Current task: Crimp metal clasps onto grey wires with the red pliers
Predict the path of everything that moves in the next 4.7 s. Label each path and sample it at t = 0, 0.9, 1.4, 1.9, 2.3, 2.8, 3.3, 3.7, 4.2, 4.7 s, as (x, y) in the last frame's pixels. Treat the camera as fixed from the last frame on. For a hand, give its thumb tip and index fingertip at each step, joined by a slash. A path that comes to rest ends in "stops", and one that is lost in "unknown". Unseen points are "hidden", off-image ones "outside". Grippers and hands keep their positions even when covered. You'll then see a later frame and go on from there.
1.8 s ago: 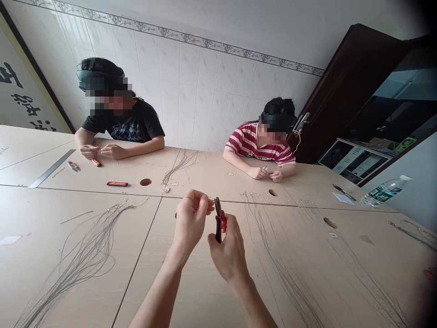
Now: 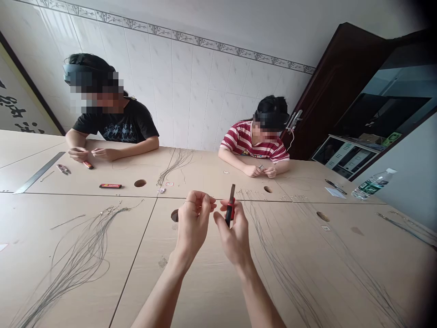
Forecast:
red and black pliers: (231, 204) (221, 200) (229, 202) (218, 209) (217, 206) (216, 205) (217, 206) (221, 205) (221, 206) (225, 206)
grey wire with metal clasp: (217, 201) (214, 201) (216, 207) (209, 197) (208, 194) (208, 193) (208, 194) (214, 202) (214, 206) (218, 206)
left hand: (209, 196)/(210, 203) (214, 200)/(213, 207) (208, 196)/(209, 204) (205, 195)/(206, 203) (208, 196)/(209, 204) (208, 196)/(210, 204) (208, 196)/(209, 204) (212, 202)/(214, 211) (214, 204)/(200, 220) (215, 205)/(219, 212)
right hand: (218, 213)/(221, 206) (218, 202)/(218, 204) (220, 206)/(221, 203) (219, 226)/(217, 213) (218, 222)/(217, 214) (216, 214)/(218, 217) (215, 212)/(218, 220) (217, 210)/(221, 219) (217, 211)/(223, 221) (223, 213)/(224, 218)

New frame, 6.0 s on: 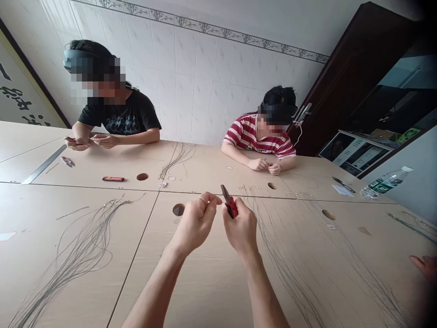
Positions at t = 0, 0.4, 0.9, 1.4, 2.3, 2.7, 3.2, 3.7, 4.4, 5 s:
red and black pliers: (229, 201) (228, 202) (223, 205) (239, 206) (241, 209) (239, 210) stops
left hand: (214, 202)/(218, 208) (212, 200)/(216, 207) (214, 199)/(213, 208) (219, 202)/(219, 211) (222, 206)/(220, 208) (220, 204)/(220, 211) (218, 204)/(218, 212) (218, 209)/(216, 213) (215, 207)/(216, 213) (216, 205)/(217, 211)

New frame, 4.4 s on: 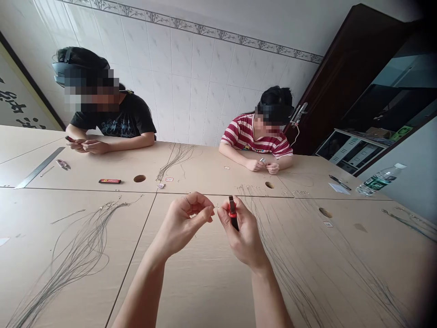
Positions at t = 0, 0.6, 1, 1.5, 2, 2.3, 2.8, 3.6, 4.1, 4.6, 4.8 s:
red and black pliers: (233, 211) (233, 212) (232, 211) (232, 210) (230, 210) (234, 211) (260, 199) (246, 218) (239, 213) (221, 235) (231, 234)
grey wire with metal clasp: (215, 209) (215, 208) (215, 209) (216, 211) (216, 209) (218, 208) (244, 198) (229, 212) (220, 211) (206, 233) (213, 230)
left hand: (212, 208)/(212, 213) (213, 205)/(214, 211) (214, 207)/(213, 215) (215, 213)/(217, 222) (213, 209)/(213, 217) (199, 195)/(201, 186) (55, 187)/(82, 204) (211, 200)/(236, 227) (140, 215)/(183, 235) (119, 179)/(140, 165) (183, 182)/(198, 185)
right hand: (220, 210)/(223, 217) (220, 209)/(222, 216) (219, 210)/(221, 215) (220, 209)/(223, 217) (219, 211)/(221, 217) (223, 208)/(226, 215) (248, 198)/(249, 204) (231, 212)/(234, 221) (226, 210)/(230, 221) (219, 239)/(215, 239) (226, 237)/(222, 238)

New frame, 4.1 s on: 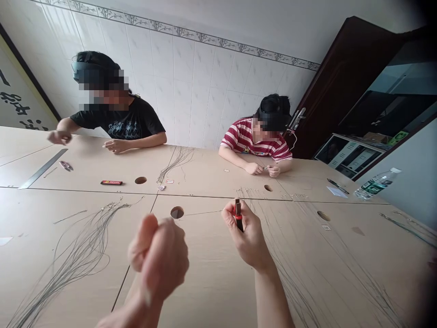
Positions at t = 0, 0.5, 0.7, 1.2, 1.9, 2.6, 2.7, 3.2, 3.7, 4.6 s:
red and black pliers: (238, 214) (220, 234) (230, 234) (260, 216) (241, 219) (230, 222) (233, 221) (235, 221) (234, 220) (220, 209)
grey wire with metal clasp: (220, 211) (207, 233) (213, 230) (238, 210) (222, 212) (214, 214) (218, 213) (219, 214) (218, 213) (210, 199)
left hand: (145, 213)/(186, 232) (124, 179)/(144, 167) (185, 183)/(199, 186) (234, 235)/(245, 284) (140, 191)/(159, 188) (192, 187)/(211, 183) (208, 194)/(223, 201) (209, 212)/(213, 224) (211, 209)/(211, 224) (204, 204)/(204, 212)
right hand: (225, 211)/(229, 221) (219, 239)/(215, 238) (225, 237)/(222, 237) (243, 209)/(244, 219) (227, 213)/(228, 220) (224, 220)/(223, 222) (226, 217)/(224, 219) (224, 217)/(225, 222) (223, 215)/(224, 219) (222, 224)/(218, 214)

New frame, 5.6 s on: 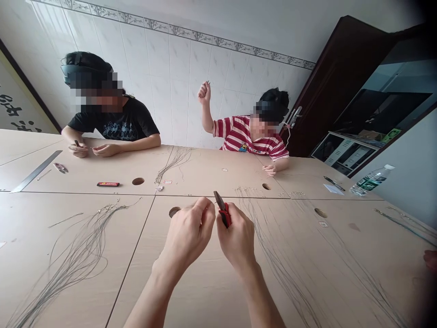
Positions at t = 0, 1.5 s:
left hand: (210, 208)/(210, 220) (205, 201)/(206, 212)
right hand: (222, 214)/(222, 223) (218, 209)/(216, 207)

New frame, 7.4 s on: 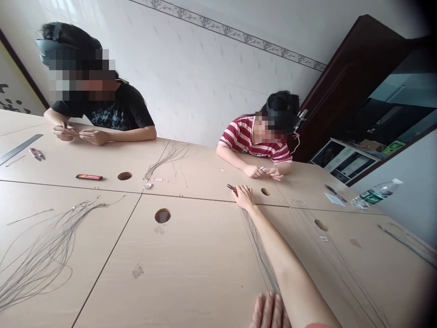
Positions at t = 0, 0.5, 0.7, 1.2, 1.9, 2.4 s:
red and black pliers: (234, 190) (243, 183) (249, 179) (229, 201) (190, 244) (123, 201)
grey wire with metal clasp: hidden hidden hidden hidden (118, 196) (108, 202)
right hand: (233, 193)/(235, 189) (240, 186)/(243, 183) (243, 181)/(247, 179) (221, 202)/(222, 205) (184, 242)/(184, 245) (107, 208)/(112, 204)

